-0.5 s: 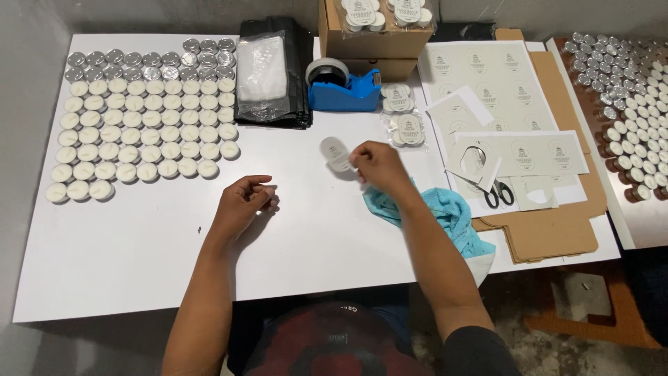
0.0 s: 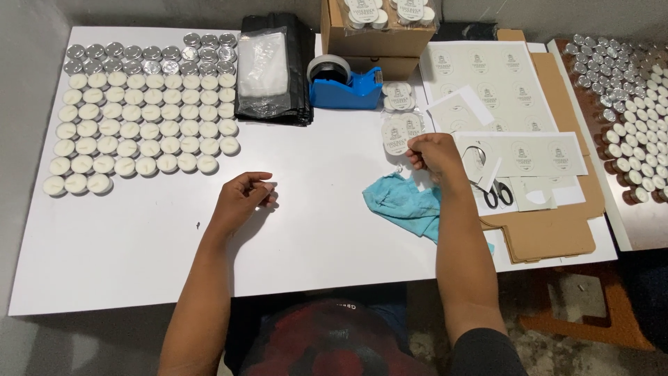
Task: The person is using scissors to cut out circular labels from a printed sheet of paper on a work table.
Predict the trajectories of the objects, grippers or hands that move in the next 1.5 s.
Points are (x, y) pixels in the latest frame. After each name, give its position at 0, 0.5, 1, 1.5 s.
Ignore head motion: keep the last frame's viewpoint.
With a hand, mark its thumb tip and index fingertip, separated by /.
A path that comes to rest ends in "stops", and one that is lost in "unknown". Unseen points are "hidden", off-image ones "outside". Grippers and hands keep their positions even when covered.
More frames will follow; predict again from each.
oval printed paper label: (396, 137) (372, 132) (368, 137) (368, 137)
left hand: (270, 189)/(270, 178) (268, 191)/(272, 179) (265, 189)/(269, 178) (215, 174)/(207, 168)
right hand: (412, 147)/(408, 146) (394, 139)/(392, 142) (389, 141)/(390, 142) (372, 204)/(382, 191)

